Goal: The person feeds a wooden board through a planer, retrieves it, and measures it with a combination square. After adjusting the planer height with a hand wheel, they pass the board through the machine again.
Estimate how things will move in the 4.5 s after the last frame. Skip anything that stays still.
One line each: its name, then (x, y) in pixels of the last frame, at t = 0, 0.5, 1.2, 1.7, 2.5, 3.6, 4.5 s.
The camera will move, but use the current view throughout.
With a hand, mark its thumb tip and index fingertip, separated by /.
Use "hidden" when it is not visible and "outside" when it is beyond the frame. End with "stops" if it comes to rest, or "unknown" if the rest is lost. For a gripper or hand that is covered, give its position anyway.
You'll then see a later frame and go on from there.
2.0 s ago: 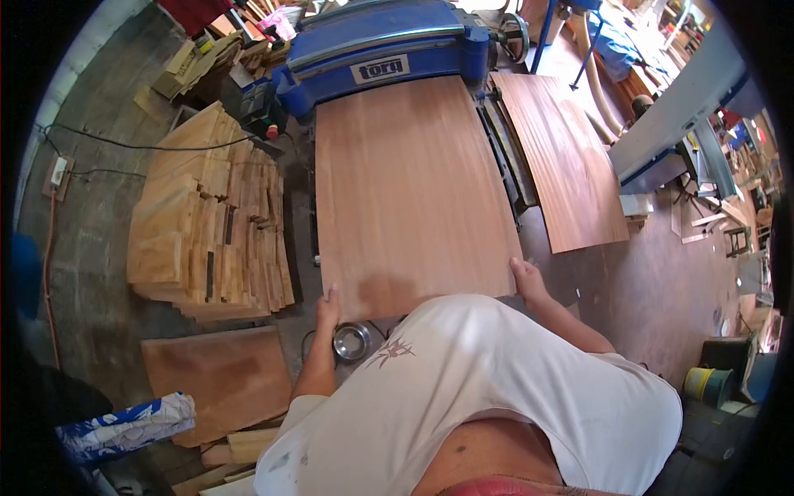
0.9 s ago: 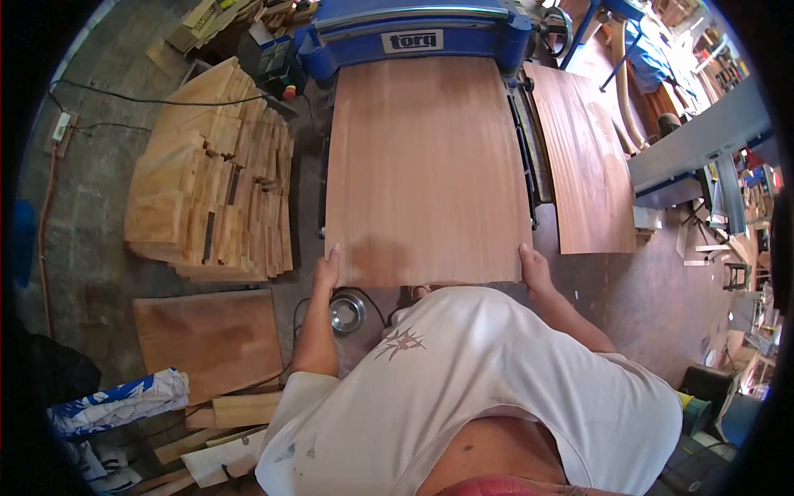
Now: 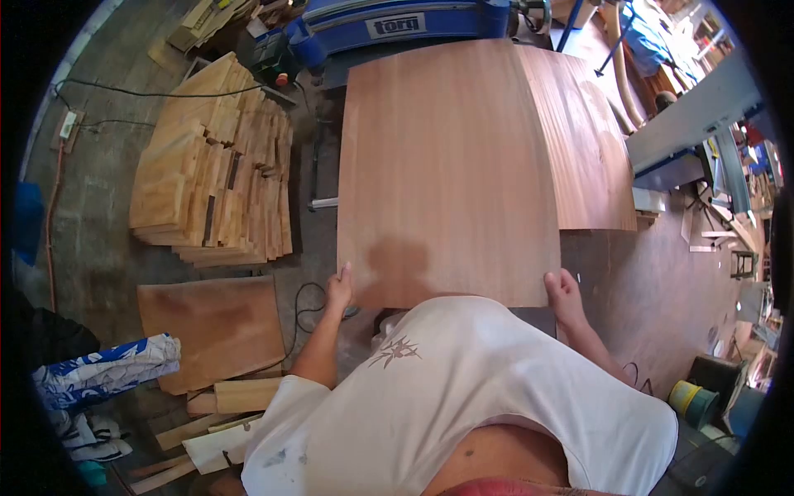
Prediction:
wide wooden panel with an edge strip: (444, 171) (387, 159) (265, 204) (380, 182) (404, 136) (398, 118) (402, 97)
left hand: (349, 263)/(345, 279) (357, 210)/(356, 193) (185, 259)/(204, 237) (314, 251)/(318, 252) (329, 235)/(329, 242) (329, 202)/(311, 211) (352, 171)/(337, 150)
right hand: (549, 273)/(545, 276) (365, 360)/(392, 259) (405, 253)/(399, 256) (490, 265)/(492, 271) (492, 236)/(515, 219) (492, 227)/(493, 182) (490, 191)/(489, 151)

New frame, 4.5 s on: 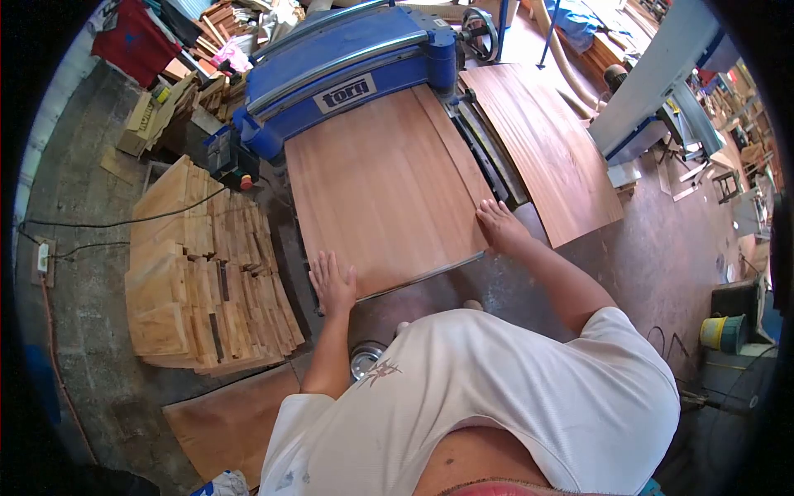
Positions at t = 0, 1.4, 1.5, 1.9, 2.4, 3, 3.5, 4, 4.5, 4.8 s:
wide wooden panel with an edge strip: (382, 186) (389, 158) (390, 156) (388, 152) (386, 148) (375, 131) stops
right hand: (491, 250)/(480, 211) (488, 226)/(505, 201) (489, 226)/(505, 201) (490, 228)/(503, 203) (492, 229)/(502, 205) (492, 229)/(501, 204) (490, 220)/(505, 200) (490, 190)/(497, 192) stops

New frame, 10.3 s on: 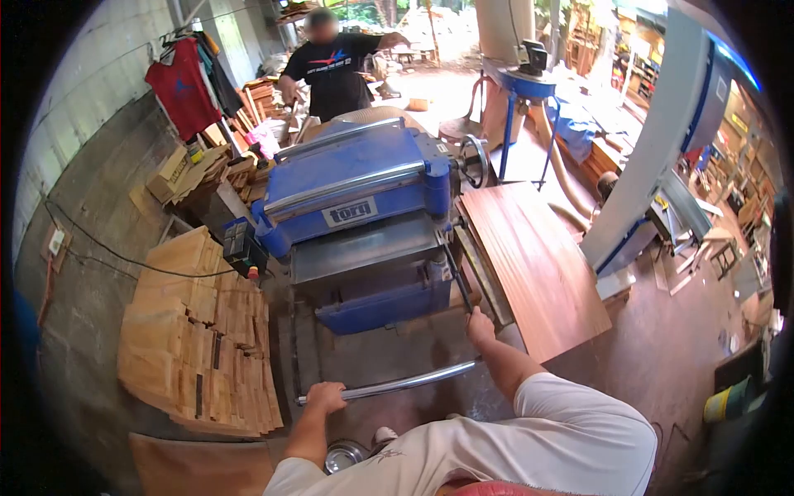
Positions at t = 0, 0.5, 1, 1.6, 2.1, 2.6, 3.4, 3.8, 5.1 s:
long reddish wooden board with streaked grain: (536, 264) (536, 264) (536, 264) (536, 264) (536, 264) (536, 264) (536, 264) (532, 271) (563, 341)
left hand: (345, 401)/(342, 390) (345, 402)/(344, 391) (298, 331)/(290, 327) (297, 331)/(294, 334) (298, 328)/(296, 335) (298, 329)/(295, 334) (456, 312)/(455, 288) (516, 327)/(504, 332) (524, 398)/(509, 395)
right hand: (467, 315)/(475, 316) (468, 314)/(476, 315) (471, 316)/(481, 315) (473, 317)/(484, 314) (471, 316)/(481, 315) (466, 315)/(477, 315) (502, 314)/(501, 316) (599, 313)/(608, 313) (622, 398)/(619, 407)

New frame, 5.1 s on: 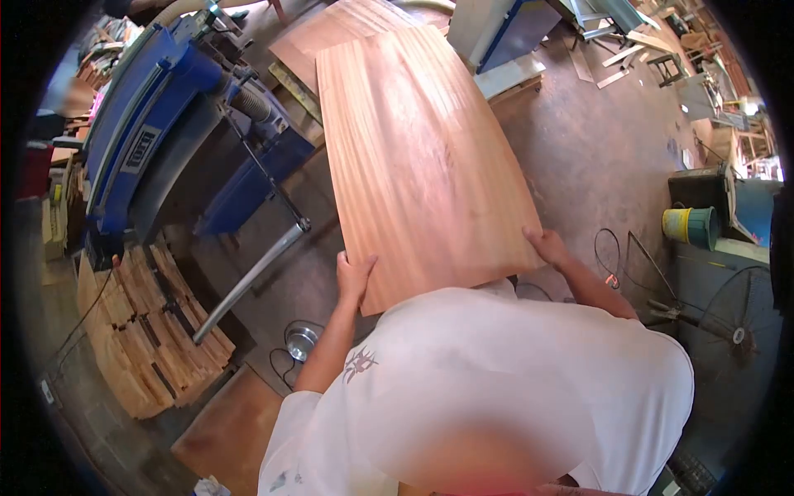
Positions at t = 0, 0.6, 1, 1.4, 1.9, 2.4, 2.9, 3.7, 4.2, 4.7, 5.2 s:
long reddish wooden board with streaked grain: (422, 161) (467, 125) (455, 104) (428, 139) (363, 181) (362, 178) (376, 167) (455, 122) (460, 130) (458, 156) (452, 148)
left hand: (373, 255)/(359, 254) (461, 211)/(440, 206) (526, 99)/(490, 100) (473, 153)/(452, 126) (427, 196)/(390, 166) (422, 194)/(388, 169) (439, 158)/(404, 142) (440, 209)/(425, 217) (420, 221)/(417, 235) (386, 190)/(400, 196) (384, 180)/(374, 197)
right hand: (525, 231)/(528, 240) (584, 179)/(581, 177) (577, 207)/(576, 201) (542, 250)/(539, 244) (452, 224)/(452, 235) (451, 224)/(445, 238) (444, 210)/(439, 204) (526, 114)/(510, 98) (542, 129)/(529, 118) (547, 163)/(535, 165) (554, 172)/(543, 171)

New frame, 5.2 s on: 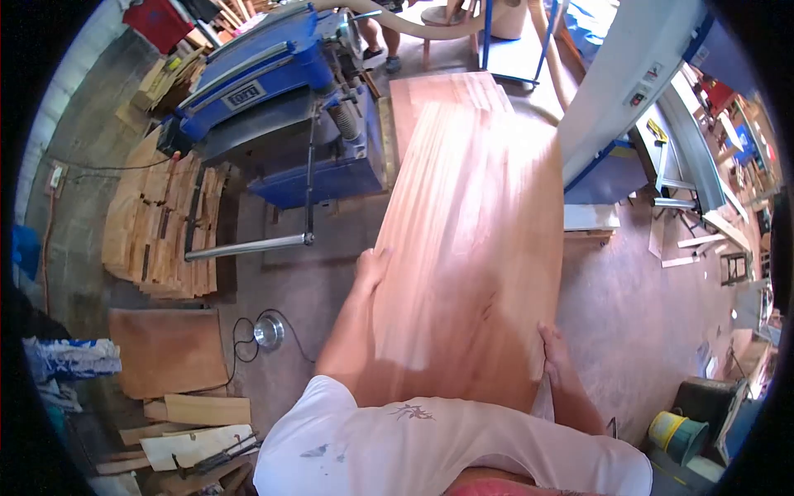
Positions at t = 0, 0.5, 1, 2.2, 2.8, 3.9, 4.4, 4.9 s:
long reddish wooden board with streaked grain: (471, 254) (373, 235) (235, 280) (220, 262) (220, 257) (225, 241) (222, 229) (213, 221)
left hand: (390, 246)/(378, 255) (275, 265)/(280, 267) (194, 302)/(200, 304) (195, 323)/(202, 329) (193, 313)/(201, 321) (194, 285)/(200, 291) (195, 278)/(184, 270) unknown
right hand: (541, 324)/(534, 318) (469, 338)/(472, 322) (295, 330)/(303, 320) (279, 334)/(286, 337) (284, 318)/(287, 320) (279, 283)/(283, 289) (268, 273)/(289, 276) (261, 299)/(247, 275)

